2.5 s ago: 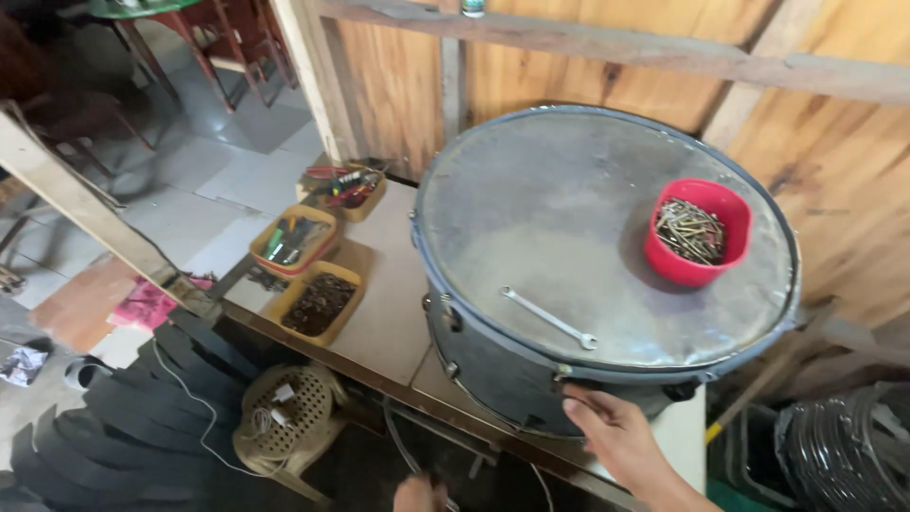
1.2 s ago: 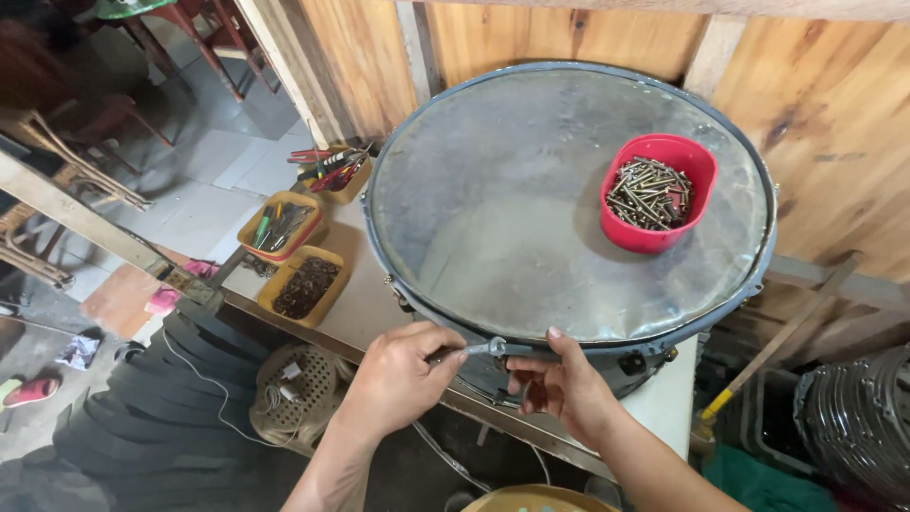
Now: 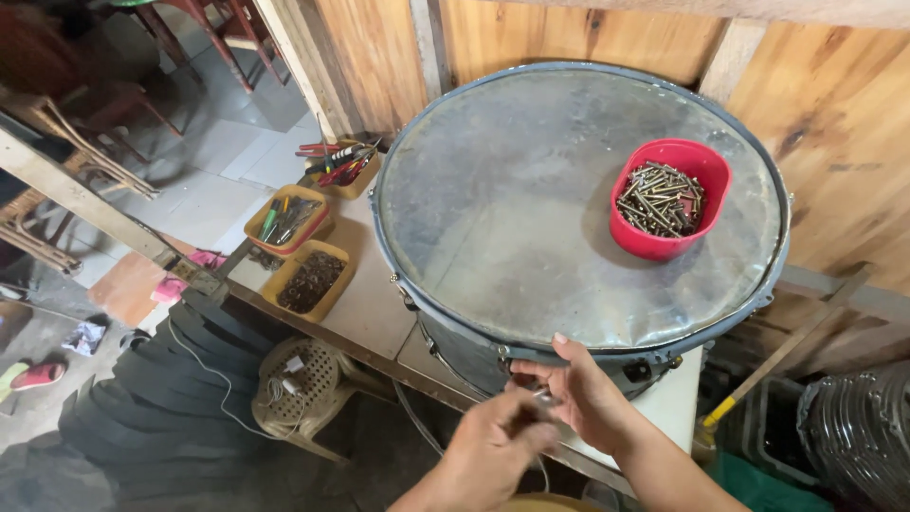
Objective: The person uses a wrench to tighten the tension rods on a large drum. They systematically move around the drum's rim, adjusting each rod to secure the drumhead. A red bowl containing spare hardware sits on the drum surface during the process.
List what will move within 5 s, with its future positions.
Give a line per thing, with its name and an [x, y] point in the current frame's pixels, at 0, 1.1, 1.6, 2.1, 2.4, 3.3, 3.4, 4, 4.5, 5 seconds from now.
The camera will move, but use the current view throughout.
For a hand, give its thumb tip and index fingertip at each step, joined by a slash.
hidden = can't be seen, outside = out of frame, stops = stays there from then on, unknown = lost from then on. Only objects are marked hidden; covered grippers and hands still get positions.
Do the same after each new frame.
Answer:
silver combination wrench: [537, 400] [489, 374] [470, 369] [490, 370] [479, 372] [454, 373] [463, 357] [466, 338] [465, 340] [519, 406]
left hand: [544, 424]/[545, 418] [505, 361]/[493, 358] [484, 356]/[474, 374] [484, 359]/[475, 378] [488, 359]/[479, 355] [470, 375]/[458, 365] [469, 366]/[459, 354] [467, 345]/[472, 334] [466, 347]/[467, 339] [520, 371]/[518, 375]
right hand: [558, 341]/[508, 372] [558, 338]/[505, 372] [542, 335]/[489, 366] [541, 335]/[489, 368] [542, 333]/[491, 366] [545, 334]/[492, 363] [545, 334]/[491, 362] [543, 335]/[492, 361] [543, 336]/[492, 361] [538, 335]/[493, 375]

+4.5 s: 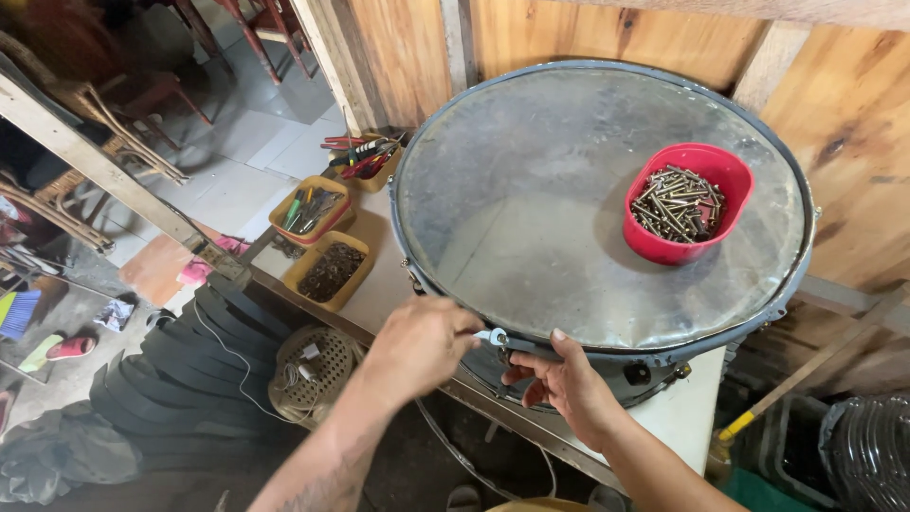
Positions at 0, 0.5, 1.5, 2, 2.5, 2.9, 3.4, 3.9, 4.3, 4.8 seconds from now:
silver combination wrench: [481, 336] [531, 405] [485, 349] stops
left hand: [481, 342]/[483, 335] [534, 369]/[532, 373] [506, 342]/[489, 342] [500, 352]/[493, 343] [513, 343]/[489, 336] [516, 345]/[492, 337] [516, 340]/[490, 336] [515, 337]/[488, 332] [518, 341]/[492, 335] [509, 348]/[490, 335]
right hand: [559, 337]/[506, 358] [554, 335]/[506, 372] [555, 334]/[496, 365] [552, 331]/[515, 374] [553, 330]/[502, 359] [557, 332]/[496, 361] [556, 330]/[502, 360] [559, 329]/[500, 361] [559, 329]/[500, 358] [550, 343]/[509, 363]

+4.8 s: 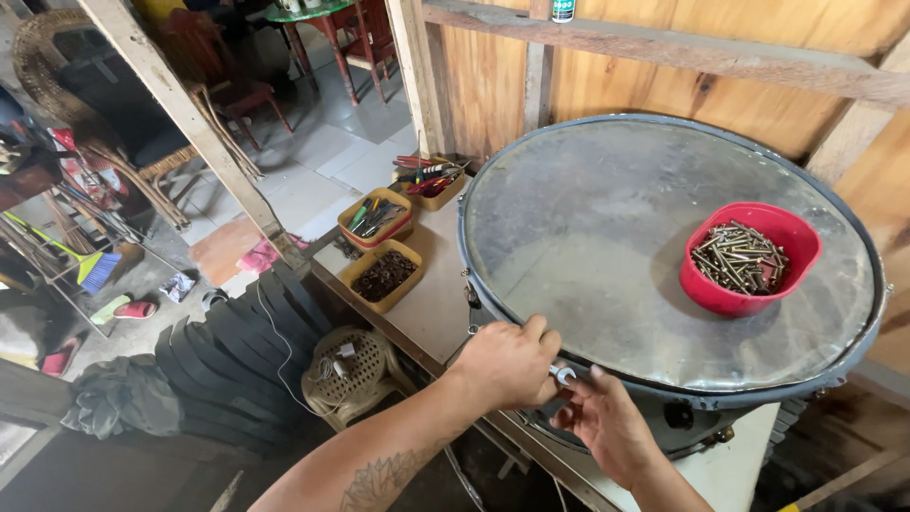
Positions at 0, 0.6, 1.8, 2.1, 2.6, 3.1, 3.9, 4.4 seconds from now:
silver combination wrench: [537, 361] [541, 365] [535, 363] [537, 363] [534, 362] [505, 367] [508, 370] [542, 368]
left hand: [556, 365]/[539, 352] [554, 368]/[540, 355] [559, 362]/[539, 352] [559, 361]/[541, 357] [569, 361]/[542, 355] [518, 364]/[520, 363] [535, 387]/[536, 391] [555, 364]/[546, 349]
right hand: [596, 368]/[553, 382] [567, 389]/[557, 399] [563, 386]/[553, 388] [560, 382]/[547, 387] [557, 380]/[550, 391] [557, 391]/[551, 398] [553, 383]/[553, 392] [565, 397]/[563, 408]

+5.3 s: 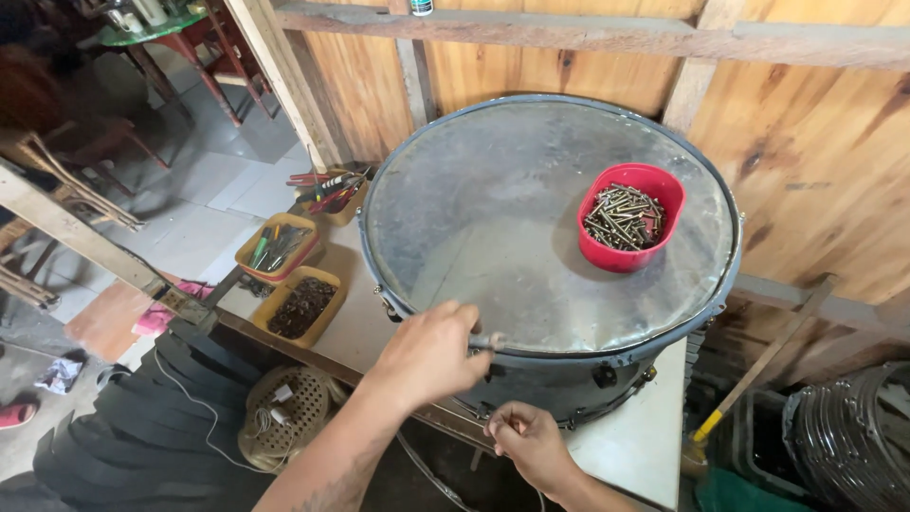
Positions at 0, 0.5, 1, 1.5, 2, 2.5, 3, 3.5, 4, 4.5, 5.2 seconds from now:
silver combination wrench: [481, 341] [462, 293] stops
left hand: [491, 350]/[470, 333] [493, 362]/[499, 348] [437, 268]/[435, 272] [441, 252]/[438, 258] [445, 254]/[440, 252] [436, 252]/[433, 258] [435, 249]/[431, 253] stops
right hand: [495, 424]/[492, 435] [498, 357]/[494, 365] [460, 353]/[476, 351] [460, 352]/[485, 362] [449, 355]/[463, 350] [474, 354]/[494, 353] [490, 347]/[497, 348] [473, 357]/[488, 348] [472, 361]/[479, 348] [477, 363]/[472, 353] [474, 368]/[484, 352]

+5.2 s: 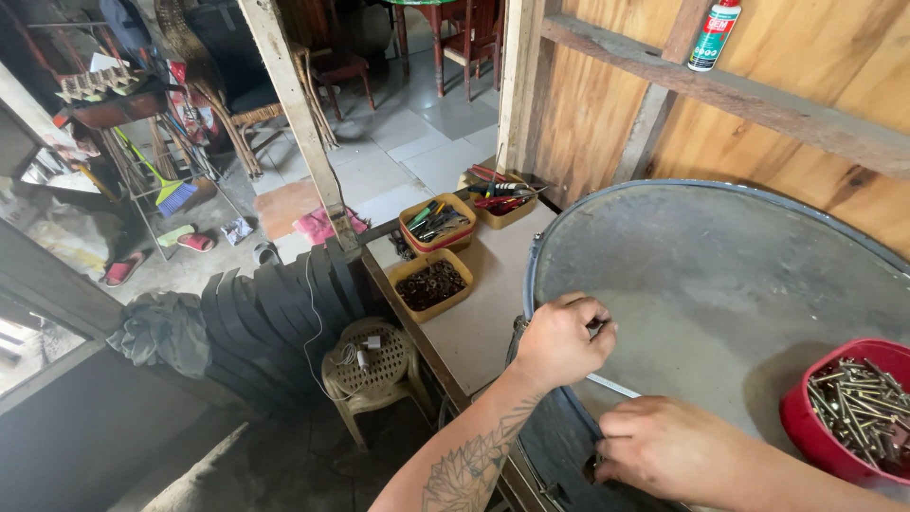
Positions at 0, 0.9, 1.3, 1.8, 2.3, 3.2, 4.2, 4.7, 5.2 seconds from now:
left hand: [610, 324]/[604, 323] [608, 325]/[605, 324] [610, 325]/[604, 324] [611, 326]/[605, 324] [611, 326]/[604, 326] [624, 348]/[627, 345] [616, 454]/[631, 455] [619, 479]/[645, 462] [629, 469]/[639, 456]
right hand: [594, 477]/[612, 466] [598, 479]/[601, 464] [602, 470]/[594, 469] [602, 471]/[596, 469] [620, 476]/[607, 478] [639, 413]/[639, 397] [699, 459]/[701, 463] [702, 457]/[705, 441] [686, 463]/[689, 453]

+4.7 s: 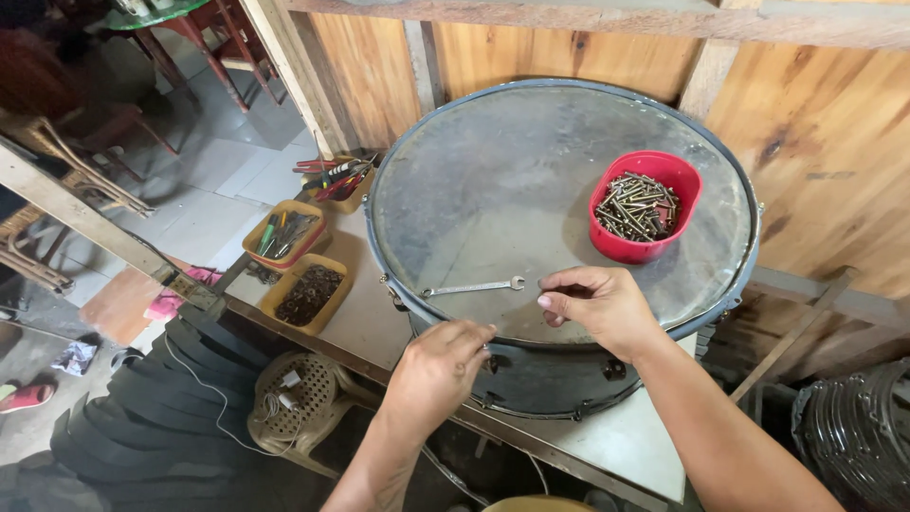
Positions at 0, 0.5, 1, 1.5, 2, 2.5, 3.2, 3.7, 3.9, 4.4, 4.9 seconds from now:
metal tension rod bolt: [486, 350] [482, 335] [482, 336] [499, 299] [519, 301] [521, 302] [522, 304] [526, 308] [530, 302] stops
left hand: [489, 352]/[496, 327] [489, 339]/[492, 325] [489, 344]/[489, 319] [507, 306]/[493, 289] [523, 300]/[512, 294] [524, 299]/[515, 296] [525, 304]/[517, 302] [529, 309]/[520, 305] [525, 305]/[516, 302] stops
right hand: [541, 300]/[541, 288] [535, 312]/[536, 303] [534, 314]/[536, 304] [535, 318]/[539, 300] [534, 313]/[543, 291] [539, 311]/[543, 294] [540, 310]/[545, 287] [543, 291]/[546, 311] [577, 268]/[543, 296] [571, 278]/[543, 309] [561, 274]/[546, 315]

